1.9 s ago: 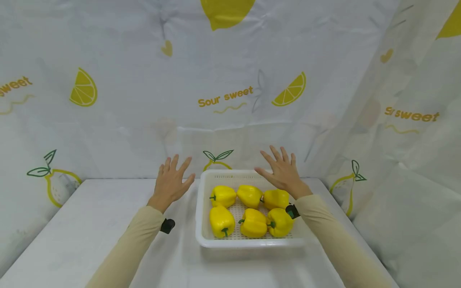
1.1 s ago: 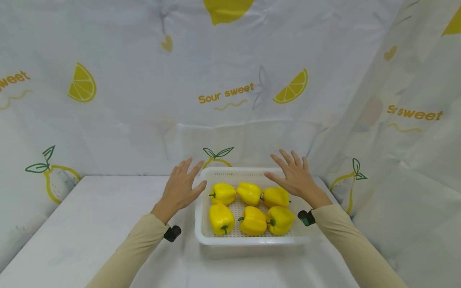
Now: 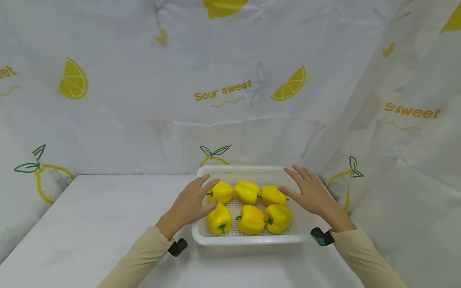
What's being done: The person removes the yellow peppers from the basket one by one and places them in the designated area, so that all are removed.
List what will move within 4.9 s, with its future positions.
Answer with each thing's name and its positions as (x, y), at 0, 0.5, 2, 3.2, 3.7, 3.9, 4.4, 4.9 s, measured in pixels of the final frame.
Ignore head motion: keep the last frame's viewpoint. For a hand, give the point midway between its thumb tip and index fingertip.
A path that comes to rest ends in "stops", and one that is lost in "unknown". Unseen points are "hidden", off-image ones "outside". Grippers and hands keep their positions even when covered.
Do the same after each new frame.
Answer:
yellow bell pepper: (220, 219) (220, 219) (220, 219) (221, 218) (222, 219) (222, 219) (223, 217) (223, 209)
left hand: (223, 192) (226, 198) (232, 210) (230, 222) (229, 222) (228, 222) (230, 218) (231, 209)
right hand: (289, 179) (296, 186) (306, 206) unknown

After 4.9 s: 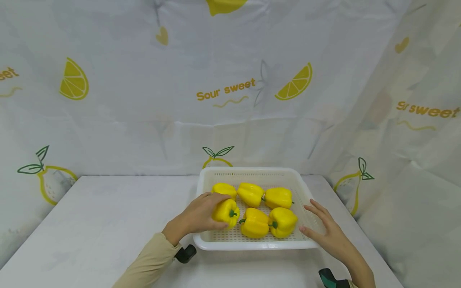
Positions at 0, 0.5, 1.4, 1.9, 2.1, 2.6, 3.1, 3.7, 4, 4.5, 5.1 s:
yellow bell pepper: (225, 213) (223, 206) (218, 194) (207, 187) (203, 186) (192, 182) (182, 181) (176, 182) (175, 183) (172, 185) (171, 187)
left hand: (234, 212) (233, 206) (228, 193) (218, 186) (213, 184) (202, 181) (192, 180) (186, 181) (183, 182) (181, 185) (182, 186)

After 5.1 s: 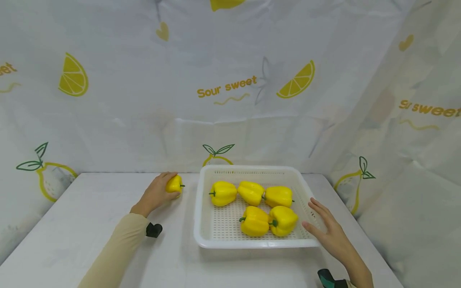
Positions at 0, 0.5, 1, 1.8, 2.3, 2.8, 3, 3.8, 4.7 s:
left hand: (182, 184) (181, 184) (183, 184) (191, 182) (202, 185) (212, 192) (216, 194) (234, 204) (251, 210)

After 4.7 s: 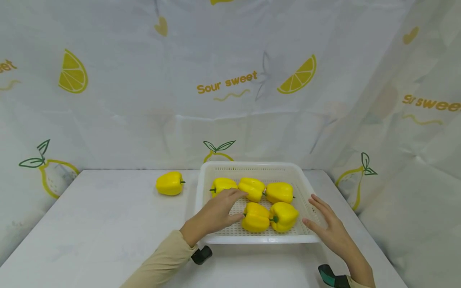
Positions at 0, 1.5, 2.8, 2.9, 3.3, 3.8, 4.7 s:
yellow bell pepper: (256, 218) (256, 218) (252, 223) (251, 223) (248, 223) (247, 222) (241, 214)
left hand: (251, 207) (259, 220) (258, 226) (258, 227) (257, 226) (257, 225) (251, 215)

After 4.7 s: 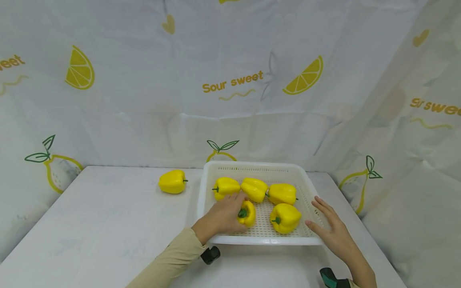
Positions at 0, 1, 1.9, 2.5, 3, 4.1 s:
yellow bell pepper: (243, 214) (244, 214) (242, 202) (229, 200) (211, 197) (176, 194)
left hand: (253, 216) (252, 214) (248, 202) (238, 201) (220, 198) (185, 192)

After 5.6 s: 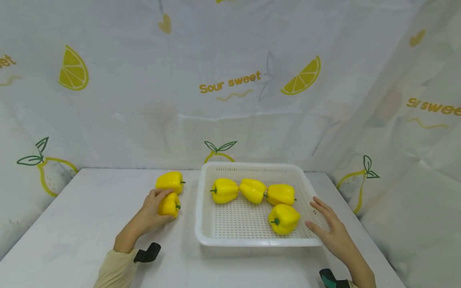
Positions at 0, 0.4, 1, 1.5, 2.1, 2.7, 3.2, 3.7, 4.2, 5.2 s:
left hand: (177, 205) (176, 206) (177, 204) (180, 200) (187, 198) (196, 199) (204, 203) (217, 208) (236, 212) (265, 218)

